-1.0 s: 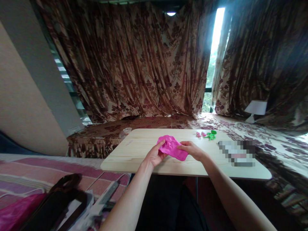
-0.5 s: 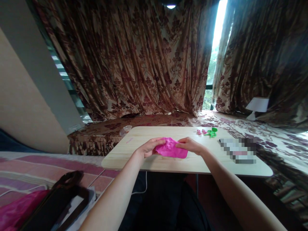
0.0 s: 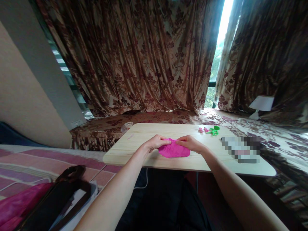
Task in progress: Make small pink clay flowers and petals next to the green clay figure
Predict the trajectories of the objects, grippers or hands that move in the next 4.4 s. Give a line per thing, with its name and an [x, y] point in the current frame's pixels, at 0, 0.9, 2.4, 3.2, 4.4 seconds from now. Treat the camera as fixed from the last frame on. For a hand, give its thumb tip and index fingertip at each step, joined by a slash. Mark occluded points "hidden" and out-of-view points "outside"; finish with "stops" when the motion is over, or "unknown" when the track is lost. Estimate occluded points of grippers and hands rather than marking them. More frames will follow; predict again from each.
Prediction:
large pink clay lump: [174, 150] [175, 145] [172, 146] [174, 141] [166, 134]
left hand: [170, 143]/[170, 144] [174, 142]/[173, 141] [173, 136]/[173, 136] [174, 141]/[175, 134] [172, 137]/[169, 132]
right hand: [177, 143]/[176, 146] [179, 136]/[177, 141] [177, 137]/[174, 137] [176, 133]/[174, 141] [169, 137]/[167, 135]

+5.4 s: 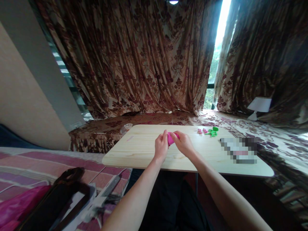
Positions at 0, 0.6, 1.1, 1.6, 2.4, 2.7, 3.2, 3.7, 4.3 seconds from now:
large pink clay lump: [171, 139] [172, 142] [172, 138] [172, 138] [170, 140] [172, 144] [173, 145] [157, 137] [160, 127]
left hand: [167, 132]/[169, 140] [168, 132]/[169, 138] [165, 134]/[170, 143] [171, 139]/[171, 139] [172, 141]/[171, 139] [172, 141]/[171, 138] [174, 146]/[171, 150] [161, 136]/[161, 138] [163, 121]/[164, 121]
right hand: [171, 134]/[171, 138] [173, 135]/[175, 144] [180, 132]/[179, 141] [176, 138]/[176, 144] [176, 139]/[172, 138] [176, 148]/[173, 137] [175, 147]/[178, 151] [190, 132]/[188, 134] [168, 115]/[165, 119]

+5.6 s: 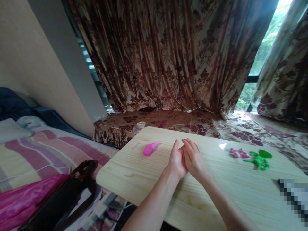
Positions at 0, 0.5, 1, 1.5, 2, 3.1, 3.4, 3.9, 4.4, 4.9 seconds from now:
small pink clay piece: hidden [184, 160] [187, 164] [191, 167] [195, 171] [199, 175] [199, 176] [202, 177] [200, 178] [203, 177]
left hand: [178, 140]/[190, 142] [172, 149]/[189, 146] [178, 154]/[196, 149] unknown
right hand: [185, 150]/[181, 142] [182, 163]/[180, 148] [184, 180]/[180, 156] unknown

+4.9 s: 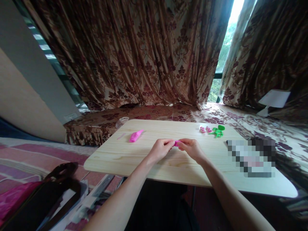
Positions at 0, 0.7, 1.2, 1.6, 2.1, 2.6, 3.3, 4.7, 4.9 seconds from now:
small pink clay piece: [176, 144] [174, 143] [177, 145] [177, 148] [172, 143] [172, 143] [176, 144] [180, 146] [187, 143]
left hand: [175, 143]/[177, 143] [177, 144]/[178, 144] [179, 147]/[180, 146] [180, 149]/[180, 151] [176, 145]/[175, 144] [177, 144]/[177, 145] [178, 145]/[179, 145] [179, 145]/[178, 148] [173, 143]/[172, 145]
right hand: [178, 142]/[176, 144] [176, 142]/[174, 143] [177, 141]/[173, 141] [175, 143]/[173, 145] [178, 140]/[174, 137] [177, 143]/[174, 143] [181, 143]/[177, 142] [180, 147]/[176, 147] [185, 143]/[183, 144]

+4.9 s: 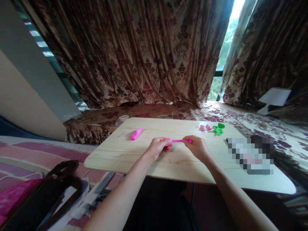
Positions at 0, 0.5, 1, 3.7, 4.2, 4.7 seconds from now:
small pink clay piece: [187, 141] [202, 128] [171, 136] [171, 143] hidden hidden
small pink clay piece: hidden [151, 134] [166, 133] [151, 136] stops
left hand: [172, 141]/[171, 143] [154, 131]/[153, 131] [171, 130]/[171, 131] [162, 129]/[174, 126] [159, 130]/[169, 124] [161, 132]/[174, 129]
right hand: [185, 141]/[183, 141] [204, 127]/[202, 127] [171, 135]/[169, 133] [169, 144]/[167, 132] [162, 150]/[161, 134] [165, 145]/[164, 131]

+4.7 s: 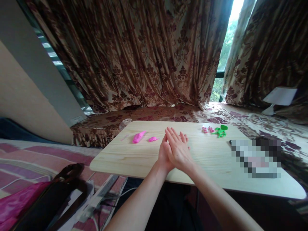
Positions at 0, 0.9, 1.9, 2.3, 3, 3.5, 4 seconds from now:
left hand: [164, 135]/[176, 133] [183, 152]/[184, 148] [183, 148]/[183, 146] [184, 150]/[183, 146] [183, 149]/[182, 148] [183, 149]/[183, 147] [183, 148]/[185, 146]
right hand: [167, 149]/[166, 135] [185, 144]/[179, 142] [185, 147]/[182, 147] [188, 145]/[183, 146] [184, 151]/[182, 149] [184, 151]/[182, 152] [186, 148]/[183, 148]

